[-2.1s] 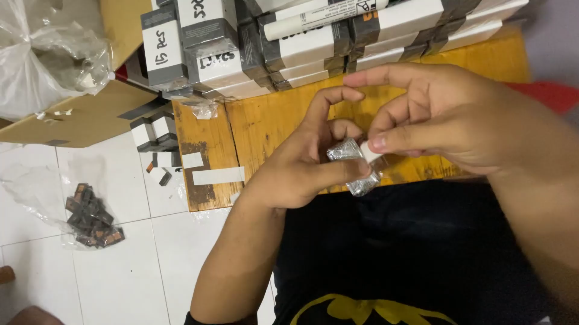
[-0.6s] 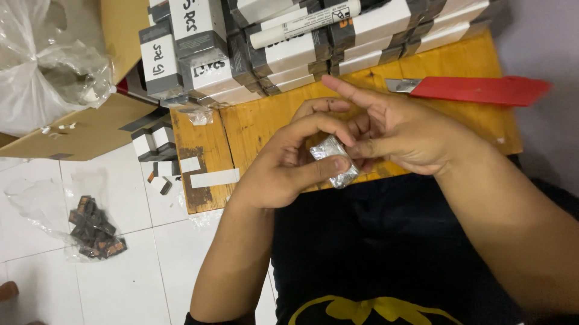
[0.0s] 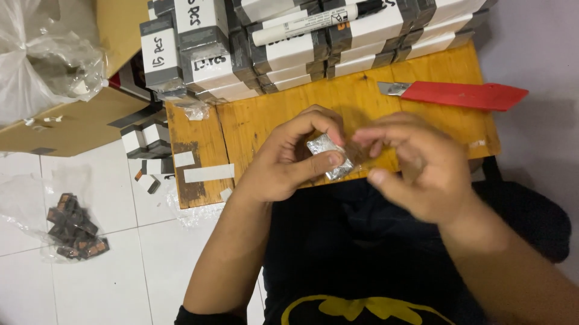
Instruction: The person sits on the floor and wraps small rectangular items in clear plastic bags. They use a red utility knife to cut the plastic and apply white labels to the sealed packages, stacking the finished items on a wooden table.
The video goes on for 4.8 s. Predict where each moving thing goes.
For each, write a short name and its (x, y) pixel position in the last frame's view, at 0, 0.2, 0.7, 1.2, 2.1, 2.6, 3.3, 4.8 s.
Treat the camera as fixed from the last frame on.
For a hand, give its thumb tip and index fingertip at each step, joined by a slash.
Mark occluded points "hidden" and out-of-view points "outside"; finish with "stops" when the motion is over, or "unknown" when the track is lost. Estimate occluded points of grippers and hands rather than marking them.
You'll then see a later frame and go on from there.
stack of black-and-white cards in a clear plastic bag: (330, 157) (330, 156) (329, 157) (309, 157) (325, 125) (310, 135) (304, 134) (313, 127)
left hand: (342, 159)/(341, 146) (340, 157)/(344, 105) (338, 161)/(336, 116) (296, 173)/(302, 152) (315, 148)/(289, 109) (310, 151)/(304, 128) (295, 149)/(284, 116) (302, 145)/(281, 125)
right hand: (369, 170)/(362, 134) (330, 194)/(354, 135) (331, 169)/(358, 127) (326, 161)/(341, 144) (331, 141)/(362, 60) (326, 146)/(339, 121) (334, 140)/(351, 72) (328, 138)/(336, 79)

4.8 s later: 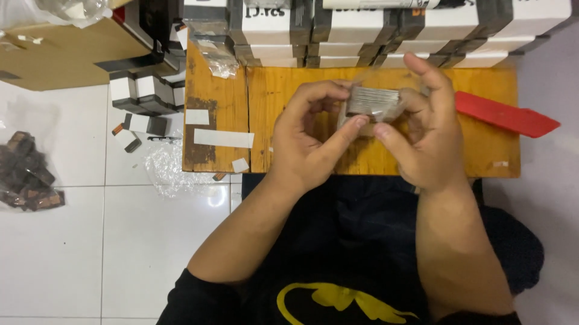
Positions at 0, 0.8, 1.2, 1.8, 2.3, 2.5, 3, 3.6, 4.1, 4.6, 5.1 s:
stack of black-and-white cards in a clear plastic bag: (372, 107) (360, 141) (362, 159) (368, 153) (365, 152) (364, 152) (361, 152) stops
red utility knife: (493, 112) (493, 112) (493, 112) (505, 108) (482, 107) (471, 103) (444, 96) (430, 95) (420, 100) (439, 97) (455, 88)
left hand: (360, 121)/(346, 94) (358, 110)/(350, 94) (369, 124)/(357, 87) (378, 107)/(392, 79) (376, 103)/(387, 87) (386, 105)/(389, 86) (380, 106)/(389, 81) (378, 104)/(387, 82) (375, 106)/(386, 84) (371, 107)/(384, 79) (354, 87)/(364, 53)
right hand: (375, 123)/(407, 62) (362, 136)/(413, 54) (456, 129)/(488, 82) (478, 133)/(474, 95) (459, 132)/(452, 96) (453, 128)/(448, 93) (434, 126)/(430, 91) (426, 124)/(425, 89) (417, 122)/(427, 93) (435, 115)/(448, 79) (448, 101)/(449, 72)

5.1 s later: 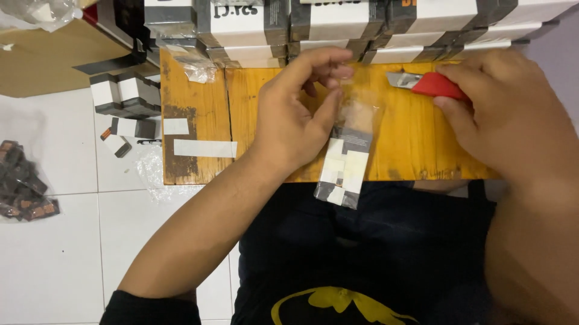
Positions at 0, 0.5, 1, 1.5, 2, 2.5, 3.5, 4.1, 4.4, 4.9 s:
stack of black-and-white cards in a clear plastic bag: (345, 164) (345, 164) (343, 161) (347, 105) (357, 109) (361, 112) (351, 137) (346, 139) (348, 137) (361, 127)
red utility knife: (450, 88) (452, 77) (461, 85) stops
left hand: (338, 91)/(345, 55) (276, 180)/(278, 177) (238, 210)/(234, 217) (223, 207)/(224, 185) (211, 212)/(223, 200) (286, 207)/(288, 185) (346, 151)/(323, 120) (347, 155)/(335, 125) (351, 152)/(345, 124) (353, 147)/(352, 123)
right hand: (443, 99)/(444, 66) (450, 84)/(472, 57) (308, 162)/(402, 71) (337, 118)/(415, 39) (338, 128)/(359, 85) (352, 131)/(358, 96) (397, 100)/(386, 43) (399, 26)/outside (393, 146)/(416, 95) (369, 147)/(395, 110)

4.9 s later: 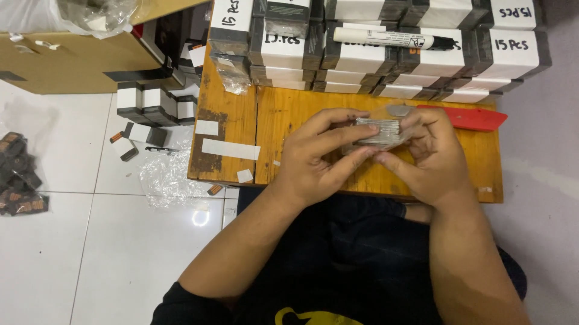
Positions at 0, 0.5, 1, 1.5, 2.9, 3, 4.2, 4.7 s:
left hand: (371, 150)/(373, 128) (371, 143)/(374, 129) (376, 139)/(378, 129) (382, 148)/(381, 139) (377, 149)/(381, 135) (376, 146)/(383, 130) (379, 148)/(385, 137) (377, 146)/(376, 124)
right hand: (377, 160)/(402, 129) (394, 153)/(419, 123) (383, 148)/(417, 128) (391, 150)/(415, 135) (389, 152)/(395, 133) (388, 152)/(393, 132) (392, 155)/(403, 140) (392, 159)/(397, 137)

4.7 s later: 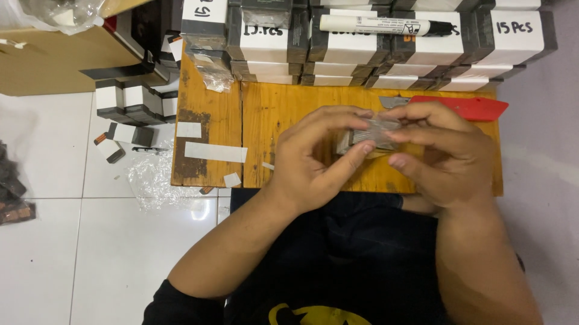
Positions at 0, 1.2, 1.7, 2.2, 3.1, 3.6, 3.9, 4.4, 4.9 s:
left hand: (369, 148)/(368, 124) (375, 143)/(357, 110) (375, 137)/(355, 109) (376, 137)/(364, 110) (375, 138)/(374, 129) (373, 134)/(371, 126) (373, 139)/(373, 130) (373, 144)/(372, 139) (375, 140)/(374, 139)
right hand: (387, 159)/(391, 136) (388, 138)/(393, 109) (378, 147)/(384, 114) (380, 135)/(387, 127) (376, 136)/(387, 127) (376, 139)/(380, 127) (378, 138)/(385, 129) (384, 145)/(395, 111) (387, 147)/(401, 132)

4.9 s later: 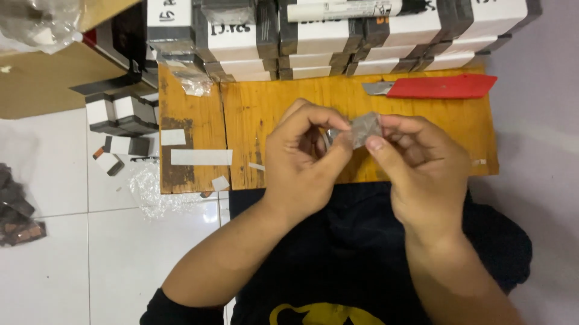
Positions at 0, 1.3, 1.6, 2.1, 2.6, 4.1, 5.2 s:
stack of black-and-white cards in a clear plastic bag: (355, 133) (349, 128) (352, 130) (350, 134) (356, 137) (366, 136) (366, 142)
left hand: (351, 132)/(348, 132) (352, 119)/(355, 115) (353, 122)/(361, 114) (352, 131)/(355, 109) (359, 131)/(351, 92) (372, 131)/(366, 108) (372, 131)/(372, 128)
right hand: (367, 137)/(379, 121) (368, 122)/(374, 119) (368, 127)/(381, 119) (372, 134)/(385, 99) (374, 123)/(375, 117) (362, 89)/(376, 102) (380, 127)/(385, 124)

